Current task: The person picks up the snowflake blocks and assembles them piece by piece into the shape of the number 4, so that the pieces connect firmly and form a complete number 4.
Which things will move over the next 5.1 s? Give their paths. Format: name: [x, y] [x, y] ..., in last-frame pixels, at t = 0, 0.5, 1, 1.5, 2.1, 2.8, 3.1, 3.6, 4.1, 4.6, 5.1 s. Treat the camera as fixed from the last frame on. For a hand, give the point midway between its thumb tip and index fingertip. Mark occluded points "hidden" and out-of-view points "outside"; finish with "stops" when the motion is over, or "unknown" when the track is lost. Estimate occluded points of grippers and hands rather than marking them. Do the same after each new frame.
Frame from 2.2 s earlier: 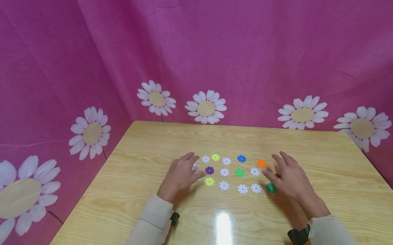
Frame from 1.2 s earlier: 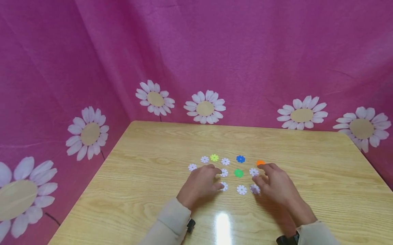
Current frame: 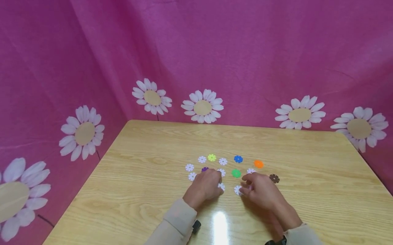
white snowflake block: [238, 190] [238, 189] [238, 189] [237, 185] [232, 184] [230, 185] [230, 185] [229, 187] [229, 186] [227, 184] [226, 184]
right hand: [241, 182] [239, 188] [239, 187] [237, 183] [232, 180] [231, 181] [231, 182] [229, 183] [230, 183] [232, 179] [244, 177]

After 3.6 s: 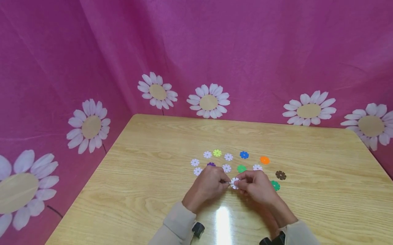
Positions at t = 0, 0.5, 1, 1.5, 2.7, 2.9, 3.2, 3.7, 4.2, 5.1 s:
white snowflake block: [229, 183] [229, 182] [226, 179] [225, 179] [221, 181] [221, 182] [220, 180] [219, 179] [219, 178] [223, 178]
white snowflake block: [235, 183] [235, 182] [233, 181] [232, 180] [229, 183] [228, 183] [227, 182] [227, 181] [226, 180] [230, 179]
white snowflake block: hidden hidden hidden hidden [258, 184] [258, 184] [258, 184] [257, 183] [255, 179] [247, 178]
right hand: [235, 179] [235, 179] [238, 176] [250, 174] [257, 182] [257, 183] [258, 183] [256, 182] [253, 179] [245, 177]

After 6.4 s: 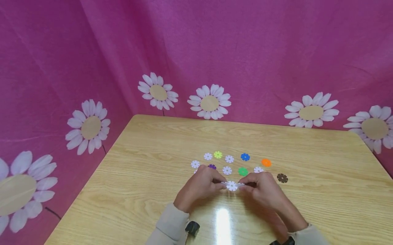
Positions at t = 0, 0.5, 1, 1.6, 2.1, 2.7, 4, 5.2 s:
white snowflake block: [232, 186] [232, 186] [227, 185] [223, 184] [220, 185] stops
white snowflake block: [240, 184] [239, 185] [235, 184] [229, 186] [227, 187] stops
dark green snowflake block: hidden [277, 188] [277, 188] [277, 188] [277, 188] hidden [275, 188] [246, 185]
right hand: [241, 183] [240, 184] [234, 183] [226, 185] [232, 183] [264, 181] [274, 186] [246, 183]

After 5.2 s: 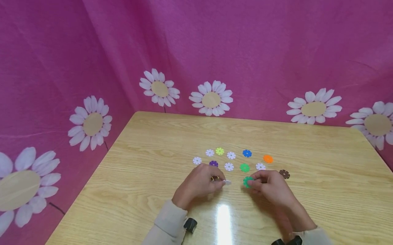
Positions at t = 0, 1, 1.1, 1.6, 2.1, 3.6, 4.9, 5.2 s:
white snowflake block: [227, 182] [229, 182] [229, 182] [229, 182] [230, 182] [223, 180] [204, 176] [203, 176]
dark green snowflake block: [248, 182] [237, 182] [236, 183] [235, 183] [236, 183] [228, 182] [210, 177] [208, 177]
left hand: [226, 180] [227, 180] [227, 180] [229, 180] [229, 180] [225, 179] [207, 174] [206, 175]
right hand: [247, 180] [237, 179] [236, 180] [236, 179] [236, 181] [229, 178] [217, 171] [217, 175]

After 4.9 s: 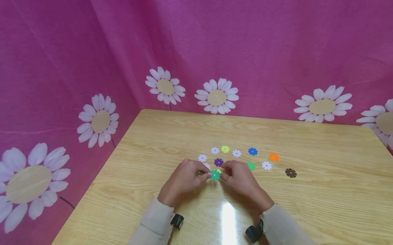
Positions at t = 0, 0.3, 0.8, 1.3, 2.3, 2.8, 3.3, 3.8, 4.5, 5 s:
white snowflake block: [209, 174] [208, 173] [207, 173] [210, 174] [217, 175] [218, 175] [219, 176] stops
dark green snowflake block: [215, 175] [214, 175] [212, 175] [216, 175] [223, 176] [224, 177] [226, 178] stops
yellow snowflake block: [219, 171] [219, 172] [219, 172] [225, 172] [241, 170] [240, 173] [237, 175] stops
left hand: [213, 172] [211, 173] [210, 173] [213, 173] [220, 174] [221, 175] stops
right hand: [222, 169] [223, 174] [221, 171] [226, 171] [240, 170] [239, 174] [236, 175] stops

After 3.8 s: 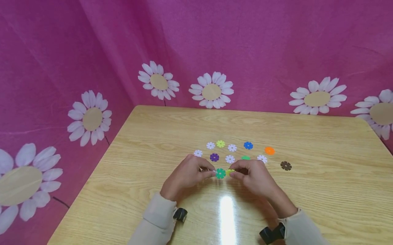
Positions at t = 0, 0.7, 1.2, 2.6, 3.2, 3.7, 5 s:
right hand: [231, 171] [230, 171] [230, 171] [233, 171] [245, 169] [263, 163] [283, 165]

